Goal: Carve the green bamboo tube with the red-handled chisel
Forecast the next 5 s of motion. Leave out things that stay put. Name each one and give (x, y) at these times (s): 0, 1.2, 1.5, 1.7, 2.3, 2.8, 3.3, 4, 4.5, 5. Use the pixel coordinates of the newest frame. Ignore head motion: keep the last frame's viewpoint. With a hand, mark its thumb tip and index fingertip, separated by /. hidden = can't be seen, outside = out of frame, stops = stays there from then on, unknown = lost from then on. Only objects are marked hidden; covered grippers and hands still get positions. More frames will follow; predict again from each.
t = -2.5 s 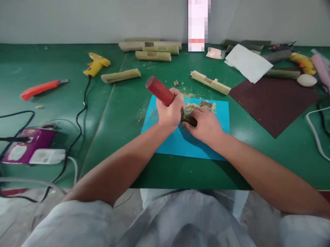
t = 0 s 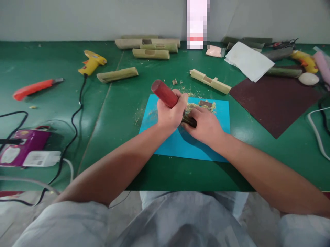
red-handled chisel: (168, 97) (176, 103) (165, 96) (170, 99) (170, 98) (171, 102) (176, 104) (150, 94) (154, 99) (158, 90)
left hand: (189, 91)/(181, 108) (194, 100)/(181, 113) (187, 93)/(180, 108) (189, 94)/(182, 108) (187, 98)/(181, 111) (191, 99)/(183, 109) (190, 100)/(180, 114) (178, 80)/(172, 105) (183, 87)/(176, 107) (182, 82)/(174, 100)
right hand: (185, 124)/(189, 123) (185, 123)/(186, 122) (185, 123)/(190, 123) (184, 123)/(190, 124) (184, 124)/(189, 124) (183, 124)/(188, 123) (186, 121)/(190, 122) (188, 119)/(187, 114) (191, 118)/(189, 113) (185, 124)/(185, 118)

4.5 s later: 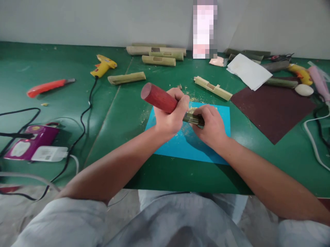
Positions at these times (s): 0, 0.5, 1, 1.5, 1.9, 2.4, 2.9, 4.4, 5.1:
red-handled chisel: (164, 102) (167, 94) (168, 95) (176, 101) (177, 102) (177, 107) (175, 105) (175, 106) (171, 106)
green bamboo tube: (191, 119) (188, 123) (188, 122) (190, 124) (188, 125) stops
left hand: (191, 93)/(183, 111) (189, 88)/(181, 104) (190, 91)/(183, 105) (193, 100)/(186, 109) (193, 101)/(186, 111) (194, 105)/(188, 114) (195, 103)/(183, 115) (193, 101)/(184, 114) (190, 99)/(185, 113)
right hand: (194, 121)/(193, 116) (188, 127)/(189, 121) (188, 128)/(190, 122) (188, 128)/(192, 124) (187, 127)/(190, 126) stops

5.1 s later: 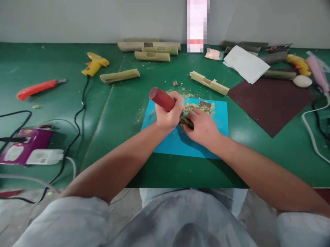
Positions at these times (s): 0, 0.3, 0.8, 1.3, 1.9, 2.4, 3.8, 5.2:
red-handled chisel: (166, 102) (167, 104) (171, 104) (164, 98) (172, 105) (171, 100) (171, 99) (173, 101)
left hand: (184, 95)/(181, 109) (186, 98)/(180, 111) (187, 99)/(181, 112) (181, 93)/(177, 109) (189, 100)/(184, 111) (187, 97)/(181, 110) (189, 94)/(182, 109) (189, 99)/(182, 109)

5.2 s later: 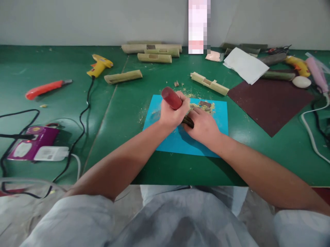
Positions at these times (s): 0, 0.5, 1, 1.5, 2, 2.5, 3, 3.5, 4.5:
red-handled chisel: (174, 101) (167, 96) (172, 102) (172, 107) (168, 108) (171, 133) (175, 146) (175, 143) (164, 100)
green bamboo tube: (187, 121) (186, 120) (187, 120) (187, 121) (186, 119) (186, 110) (187, 109) (189, 109) (193, 113)
left hand: (190, 99)/(183, 108) (183, 96)/(178, 108) (191, 97)/(183, 110) (188, 102)/(184, 111) (185, 100)/(181, 112) (194, 124)/(191, 120) (197, 136)/(189, 129) (197, 129)/(193, 127) (184, 101)/(185, 109)
right hand: (185, 122)/(186, 121) (184, 122)/(188, 122) (185, 122)/(187, 121) (185, 122)/(187, 120) (184, 121)/(188, 121) (187, 116)/(191, 112) (189, 117)/(194, 111) (191, 115)/(193, 109) (188, 118)/(195, 114)

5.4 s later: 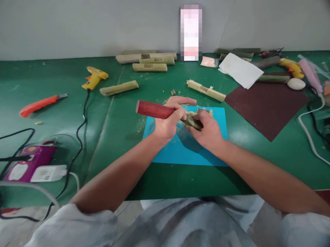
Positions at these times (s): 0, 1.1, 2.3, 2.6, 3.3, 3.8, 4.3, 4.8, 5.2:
red-handled chisel: (161, 112) (172, 119) (167, 109) (164, 108) (162, 105) (133, 98) (151, 112) (156, 118) (173, 119)
green bamboo tube: (190, 121) (190, 127) (184, 130) (184, 129) (183, 129) (187, 122) (191, 124) (192, 125) (192, 128)
left hand: (182, 111)/(181, 121) (188, 114)/(186, 122) (183, 108)/(178, 119) (183, 104)/(178, 117) (180, 103)/(173, 116) (164, 91)/(160, 111) (183, 104)/(175, 120) (183, 111)/(180, 120) (192, 116)/(188, 121)
right hand: (187, 126)/(193, 123) (188, 130)/(191, 126) (182, 132)/(185, 132) (183, 132)/(186, 131) (183, 131)/(186, 131) (190, 128)/(192, 122) (193, 131)/(189, 121) (191, 130)/(189, 121) (188, 130)/(189, 127)

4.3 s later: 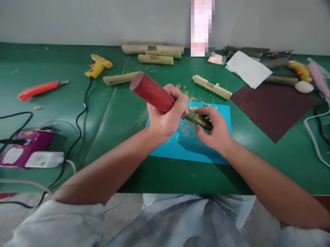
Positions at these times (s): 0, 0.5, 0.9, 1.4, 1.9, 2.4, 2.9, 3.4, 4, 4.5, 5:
red-handled chisel: (159, 98) (163, 106) (179, 111) (176, 107) (177, 108) (174, 105) (172, 100) (173, 102) (171, 97) (158, 95) (160, 95)
green bamboo tube: (196, 119) (196, 120) (196, 124) (193, 123) (192, 123) (191, 124) (190, 122) (190, 123) (189, 122) (187, 120) (188, 124)
left hand: (194, 92)/(182, 111) (192, 100)/(187, 111) (199, 109)/(194, 114) (194, 104)/(190, 113) (196, 104)/(191, 113) (192, 104)/(188, 114) (194, 97)/(187, 111) (196, 99)/(188, 112) (192, 99)/(185, 112) (180, 87)/(178, 104) (182, 89)/(180, 105)
right hand: (198, 126)/(195, 115) (195, 125)/(194, 116) (192, 125)/(193, 122) (190, 125)/(191, 125) (189, 125)/(191, 126) (189, 125)/(189, 125) (189, 125)/(190, 125) (189, 125)/(190, 125) (190, 125)/(190, 124) (193, 126)/(191, 120) (193, 129)/(191, 125)

